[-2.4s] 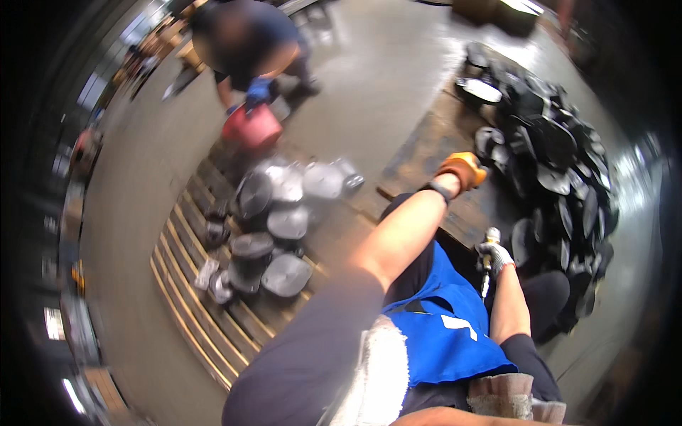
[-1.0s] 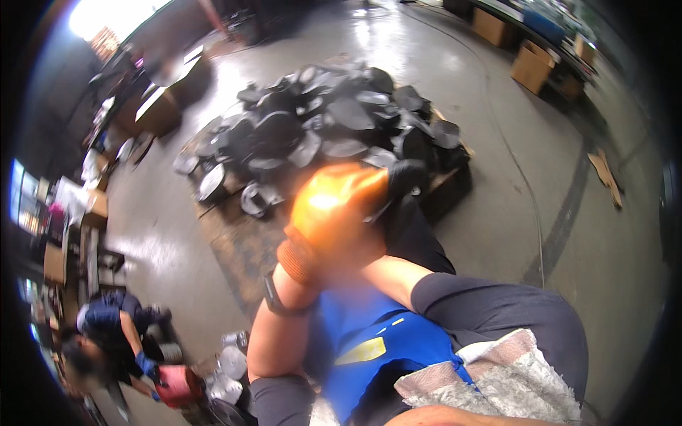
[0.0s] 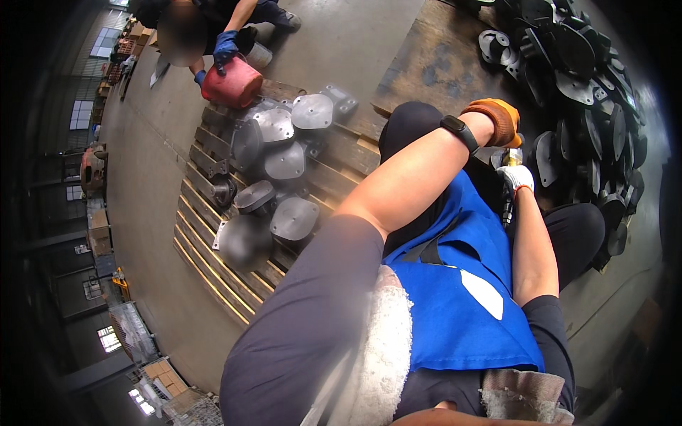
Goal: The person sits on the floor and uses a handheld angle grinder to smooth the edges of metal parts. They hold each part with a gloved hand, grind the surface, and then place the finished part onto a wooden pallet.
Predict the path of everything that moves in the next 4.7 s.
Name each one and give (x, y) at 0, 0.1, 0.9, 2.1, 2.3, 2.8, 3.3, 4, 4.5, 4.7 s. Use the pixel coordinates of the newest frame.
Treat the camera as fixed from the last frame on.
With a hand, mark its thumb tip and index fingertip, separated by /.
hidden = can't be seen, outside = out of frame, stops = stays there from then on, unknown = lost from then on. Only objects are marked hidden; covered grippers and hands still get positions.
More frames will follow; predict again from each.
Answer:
yellow pneumatic angle grinder: (511, 170) (511, 171) hidden (512, 174) (512, 175) (517, 175) (554, 140) (622, 198) (631, 225) (630, 232)
left hand: (511, 143)/(507, 130) (512, 144)/(508, 131) (513, 144)/(507, 130) (513, 144)/(508, 131) (513, 143)/(508, 130) (515, 140)/(507, 129) (499, 99)/(486, 90) (499, 115)/(490, 111) (512, 164)/(500, 160) (508, 162)/(493, 159)

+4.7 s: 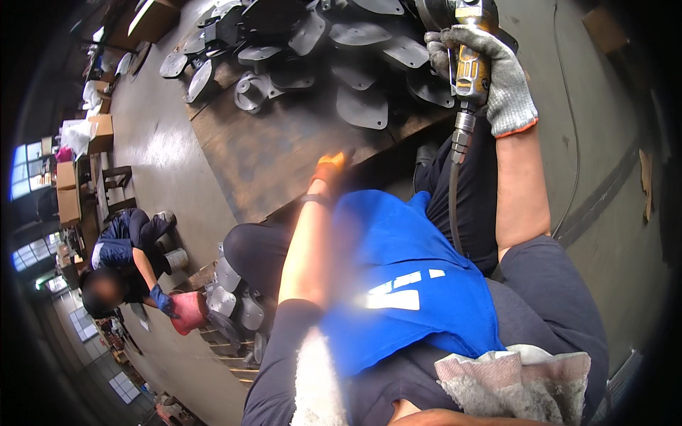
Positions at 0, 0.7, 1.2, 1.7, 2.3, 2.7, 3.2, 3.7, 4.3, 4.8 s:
yellow pneumatic angle grinder: (471, 55) (472, 59) (439, 48) (394, 47) (371, 69) (378, 123) (381, 125) (347, 122) (321, 127) (319, 129)
gray metal bracket with oval plate: (362, 108) (357, 115) (359, 128) (283, 155) (289, 153) (294, 146) (283, 157) stops
left hand: (351, 148)/(346, 156) (346, 123)/(344, 125) (348, 129)/(344, 137) (278, 163)/(270, 164) (274, 163)/(273, 169) (268, 147)/(269, 159) (258, 149)/(263, 167) stops
right hand: (465, 35)/(445, 32) (466, 42)/(443, 41) (426, 31)/(409, 39) (381, 35)/(367, 43) (349, 79)/(351, 85) (369, 137)/(373, 137) (366, 132)/(373, 133) (339, 136)/(347, 139) (314, 143)/(325, 144) (312, 143)/(323, 144)

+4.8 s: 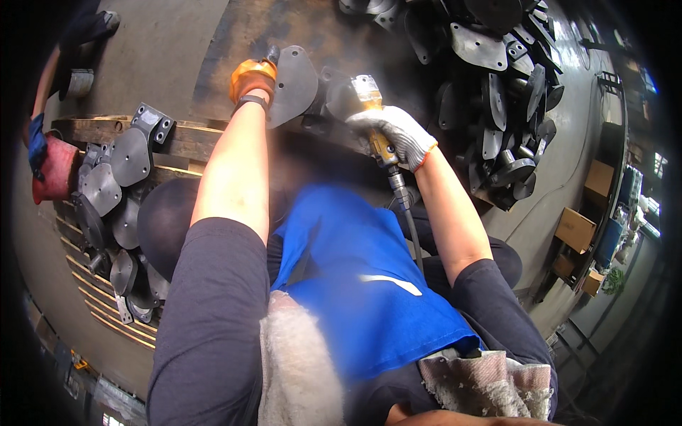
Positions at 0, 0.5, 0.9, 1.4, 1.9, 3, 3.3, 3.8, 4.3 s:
yellow pneumatic angle grinder: (373, 117) (379, 120) (373, 120) (373, 134) (368, 132) (376, 152) (370, 153) stops
right hand: (354, 122)/(359, 131) (358, 123)/(364, 130) (352, 126)/(360, 133) (355, 140)/(359, 149) (347, 143)/(352, 150) (359, 164)/(360, 166) (354, 165)/(357, 167) stops

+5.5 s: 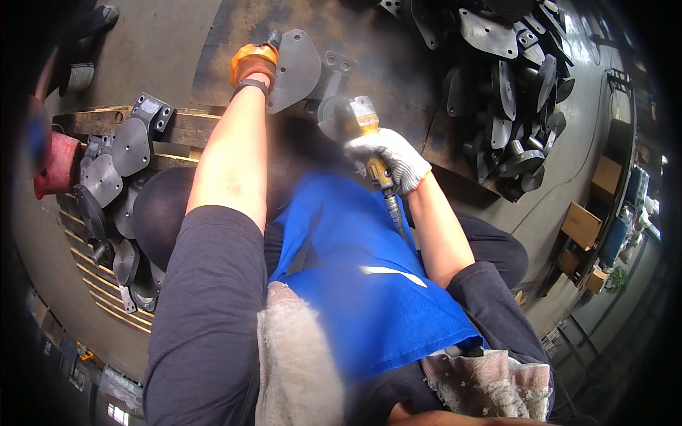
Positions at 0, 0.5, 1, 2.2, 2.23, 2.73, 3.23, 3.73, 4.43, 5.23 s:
yellow pneumatic angle grinder: (370, 138) (377, 129) (369, 134) (369, 117) (371, 120) (370, 118) (375, 126) (372, 121) (367, 146) (365, 147)
gray metal bracket with oval plate: (300, 73) (300, 73) (300, 74) (299, 75) (299, 74) (299, 75) (297, 76) (293, 78) (290, 78) (284, 79)
right hand: (352, 157)/(353, 153) (357, 138)/(361, 143) (349, 149)/(352, 149) (347, 131)/(350, 134) (348, 132)/(351, 135) (349, 125)/(356, 128) (353, 135)/(356, 137) (352, 127)/(352, 134) (348, 155)/(349, 161) (347, 156)/(348, 161)

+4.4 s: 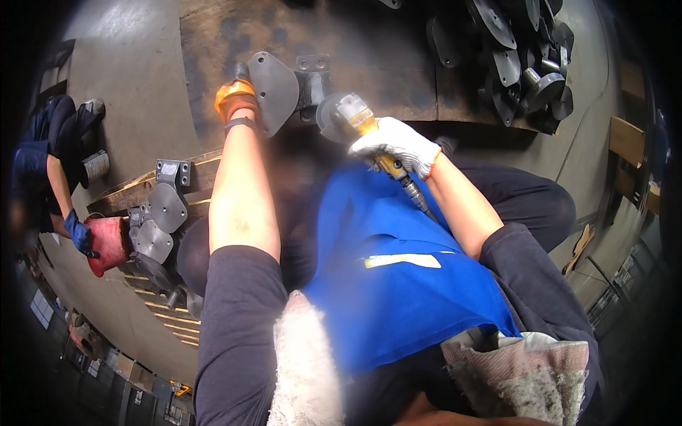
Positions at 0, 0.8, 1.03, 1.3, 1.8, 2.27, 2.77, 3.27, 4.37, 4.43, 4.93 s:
yellow pneumatic angle grinder: (370, 133) (370, 133) (358, 128) (368, 122) (361, 118) (369, 129) (369, 129) (372, 128) (364, 102) (365, 102) (371, 107)
right hand: (354, 149)/(358, 153) (354, 149)/(359, 152) (342, 142)/(350, 146) (349, 134)/(356, 138) (343, 132)/(349, 136) (350, 144)/(356, 146) (352, 144)/(356, 148) (353, 143)/(362, 148) (349, 118)/(360, 125) (346, 117)/(357, 123) (353, 122)/(361, 127)

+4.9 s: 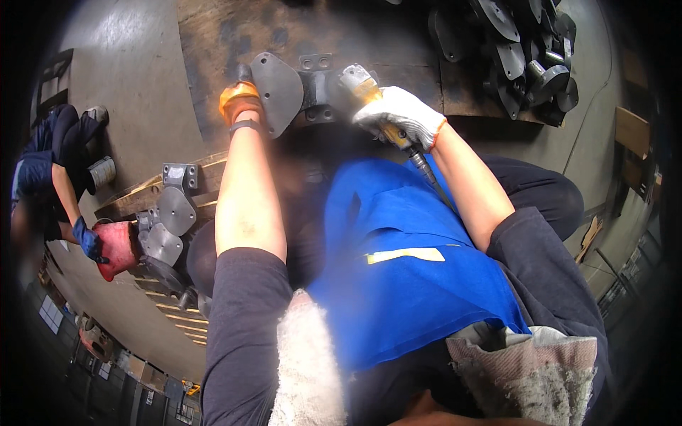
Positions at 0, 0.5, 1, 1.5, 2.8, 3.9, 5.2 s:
yellow pneumatic angle grinder: (376, 104) (366, 110) (373, 113) (386, 118) (369, 129) (367, 111) (536, 150)
gray metal bracket with oval plate: (286, 92) (284, 92) (285, 92) (285, 93) (283, 93) (281, 95) (269, 88)
left hand: (242, 66)/(237, 90) (241, 69)/(236, 89) (243, 66)/(240, 89) (245, 62)/(244, 88) (239, 69)/(237, 90) (240, 68)/(241, 89) (234, 69)/(228, 78)
right hand: (359, 120)/(367, 124) (349, 127)/(358, 131) (355, 128)/(363, 131) (366, 134)/(375, 134) (353, 146)/(359, 148) (350, 130)/(356, 133) (530, 146)/(508, 127)

